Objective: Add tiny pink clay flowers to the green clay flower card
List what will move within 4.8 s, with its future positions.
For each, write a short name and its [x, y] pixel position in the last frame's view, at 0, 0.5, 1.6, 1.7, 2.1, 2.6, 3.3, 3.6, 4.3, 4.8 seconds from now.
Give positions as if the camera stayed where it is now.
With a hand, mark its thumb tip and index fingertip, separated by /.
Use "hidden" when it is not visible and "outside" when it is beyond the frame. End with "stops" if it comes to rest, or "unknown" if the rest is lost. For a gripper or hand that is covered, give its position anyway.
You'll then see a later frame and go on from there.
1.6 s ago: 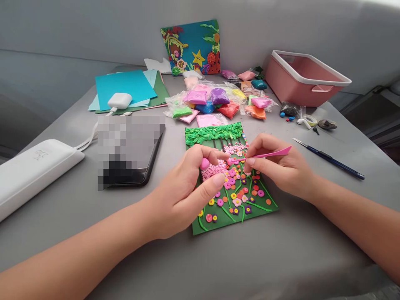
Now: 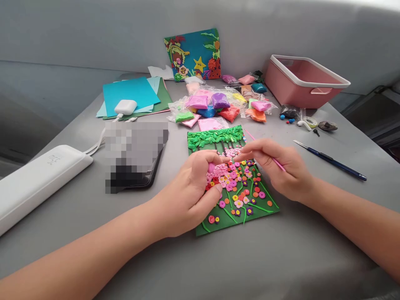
green clay flower card: [226, 175] [226, 175] [226, 186] [226, 188] [223, 203] stops
pink sculpting tool: [269, 153] [257, 165] [262, 152] [262, 155] [273, 162] [284, 183] [280, 185] [270, 174] [287, 200] [290, 208]
lump of pink clay: [211, 168] [211, 168] hidden hidden hidden [211, 177] [212, 178] [209, 169] [231, 181] [232, 190]
left hand: [218, 184]/[224, 165] [219, 185]/[221, 165] [223, 187]/[221, 170] [223, 186]/[221, 169] [219, 182]/[218, 175] [220, 183]/[224, 185] [224, 178]/[225, 187] [224, 167]/[226, 176] [238, 185]/[237, 158] [244, 195]/[239, 157]
right hand: [254, 153]/[243, 156] [249, 168]/[237, 174] [253, 160]/[242, 155] [253, 163]/[242, 159] [266, 162]/[247, 165] [261, 188]/[261, 204] [257, 189]/[258, 206] [272, 174]/[256, 182] [242, 188]/[233, 187] [247, 194]/[243, 200]

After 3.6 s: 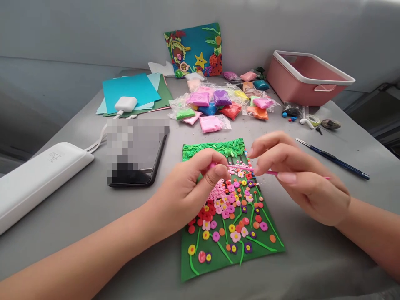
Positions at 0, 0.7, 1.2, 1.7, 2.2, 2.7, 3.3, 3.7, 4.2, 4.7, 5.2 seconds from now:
pink sculpting tool: [275, 172] [293, 198] [296, 207] [308, 166] [296, 179] [284, 180] [288, 186] [294, 192] [301, 198] [302, 183] [301, 200]
lump of pink clay: [212, 167] [234, 178] [235, 188] [234, 172] hidden hidden hidden hidden [246, 195] [226, 188] [235, 198]
left hand: [227, 165]/[229, 174] [242, 184]/[241, 156] [248, 193]/[242, 154] [240, 171]/[241, 170] [217, 147]/[214, 137] [221, 160]/[233, 166] [226, 179]/[243, 175] [226, 181]/[247, 176] [239, 203]/[239, 224] [242, 193]/[251, 171] [246, 205]/[250, 174]
right hand: [277, 172]/[260, 180] [245, 187]/[237, 185] [251, 192]/[247, 198] [264, 151]/[259, 155] [248, 174]/[251, 179] [247, 171]/[246, 174] [249, 175]/[248, 176] [252, 179]/[246, 182] [251, 192]/[240, 194] [250, 186]/[254, 176] [255, 184]/[251, 189]

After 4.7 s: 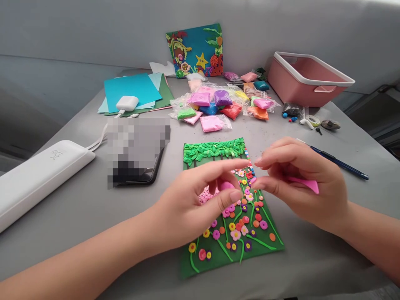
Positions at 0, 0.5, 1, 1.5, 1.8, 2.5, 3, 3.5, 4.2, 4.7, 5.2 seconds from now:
pink sculpting tool: [301, 182] [300, 198] [311, 206] [296, 212] [304, 222] [310, 186] [303, 199] [303, 200] [303, 204] [305, 206] [307, 193]
lump of pink clay: [226, 187] [235, 196] [238, 186] [242, 203] [243, 199] [244, 190] [231, 186] [234, 194] [237, 201] [241, 218] [242, 214]
tiny pink clay flower: hidden hidden hidden hidden hidden hidden hidden hidden hidden [247, 200] [236, 180]
left hand: [242, 191]/[252, 170] [246, 204]/[251, 173] [248, 195]/[242, 165] [252, 209]/[250, 164] [251, 221]/[252, 167] [248, 191]/[253, 187] [247, 187]/[245, 171] [247, 196]/[249, 170] [248, 207]/[253, 177] [247, 226]/[249, 227] [254, 224]/[262, 207]
right hand: [250, 184]/[254, 175] [255, 183]/[251, 187] [259, 186]/[246, 191] [249, 206]/[235, 200] [249, 207]/[238, 201] [269, 166]/[262, 168] [254, 189]/[251, 191] [254, 188]/[254, 193] [258, 190]/[250, 196] [250, 198]/[251, 199] [250, 199]/[258, 192]

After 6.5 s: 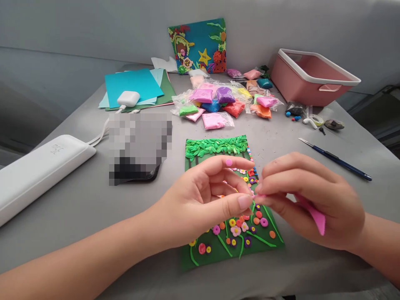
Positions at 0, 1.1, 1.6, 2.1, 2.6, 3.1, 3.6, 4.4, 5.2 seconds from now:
pink sculpting tool: [313, 213] [325, 202] [318, 205] [320, 203] [324, 200] [314, 194] [310, 194] [304, 222] [311, 220]
tiny pink clay flower: [229, 163] [229, 162] [229, 161] [230, 161] [231, 163] [246, 180] [251, 186] [231, 155] [230, 157]
left hand: [256, 204]/[254, 170] [255, 195]/[252, 160] [255, 195]/[252, 158] [254, 196]/[251, 159] [254, 200]/[253, 161] [252, 220]/[265, 171] [249, 219]/[275, 172] [257, 213]/[247, 149] [255, 207]/[250, 158]
right hand: [264, 191]/[261, 196] [272, 207]/[280, 204] [261, 201]/[260, 199] [258, 197]/[263, 200] [261, 191]/[252, 196] [256, 191]/[261, 188] [254, 187]/[260, 188] [259, 212]/[245, 203] [259, 202]/[252, 208]

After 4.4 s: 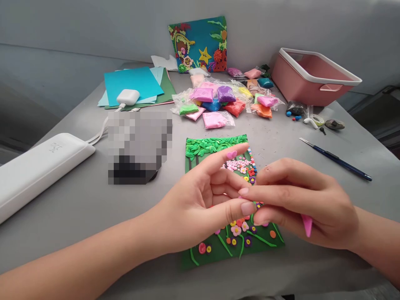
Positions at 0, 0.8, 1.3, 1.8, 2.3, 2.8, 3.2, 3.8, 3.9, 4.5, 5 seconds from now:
pink sculpting tool: [307, 223] [314, 220] [322, 193] [321, 198] [320, 196] [324, 195] [319, 190] [307, 195] [308, 196] [303, 195] [307, 224]
lump of pink clay: hidden hidden hidden hidden [240, 196] [239, 196] [243, 203] [246, 215] [246, 215] [245, 216] [244, 200]
tiny pink clay flower: [232, 154] [231, 157] [226, 157] [229, 160] [232, 157] [233, 158] [237, 163] [250, 180] [251, 180] [250, 182] [231, 154]
left hand: [258, 213]/[248, 148] [257, 207]/[251, 157] [254, 190]/[247, 161] [257, 204]/[252, 165] [255, 202]/[250, 152] [255, 203]/[252, 155] [257, 212]/[258, 157] [259, 229]/[269, 168] [260, 230]/[269, 169] [257, 229]/[269, 170] [258, 210]/[247, 148]
right hand: [261, 212]/[246, 203] [261, 202]/[253, 208] [274, 178]/[272, 192] [260, 192]/[259, 191] [262, 193]/[268, 194] [263, 189]/[257, 188] [257, 192]/[248, 187] [254, 188]/[258, 195] [253, 188]/[258, 195] [252, 185]/[260, 197] [260, 201]/[244, 198]

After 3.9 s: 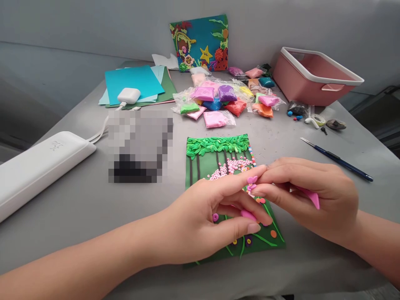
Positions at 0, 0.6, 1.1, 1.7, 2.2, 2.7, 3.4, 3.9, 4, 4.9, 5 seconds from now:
pink sculpting tool: [311, 196] [306, 195] [311, 224] [313, 224] [320, 207] [322, 207] [322, 200] [326, 196] [323, 191] [310, 187] [309, 188]
lump of pink clay: [248, 215] [246, 216] [246, 199] [245, 197] [251, 193] hidden hidden hidden [238, 200] [245, 218] [244, 219]
tiny pink clay flower: [252, 180] [252, 182] [233, 153] [238, 157] [232, 155] [230, 158] [231, 160] [233, 162] [240, 166] [254, 180] [255, 182]
left hand: [262, 229]/[271, 168] [259, 229]/[271, 169] [260, 210]/[248, 147] [257, 202]/[256, 152] [257, 192]/[251, 153] [256, 193]/[255, 161] [259, 195]/[254, 167] [260, 199]/[255, 167] [261, 206]/[260, 168] [264, 231]/[279, 168] [262, 232]/[277, 167]
right hand: [255, 187]/[260, 195] [254, 185]/[262, 196] [263, 201]/[247, 198] [265, 201]/[257, 209] [275, 184]/[268, 193] [262, 202]/[266, 205] [257, 198]/[260, 199] [259, 206]/[253, 207] [259, 201]/[255, 197] [256, 188]/[269, 193] [255, 187]/[268, 193]

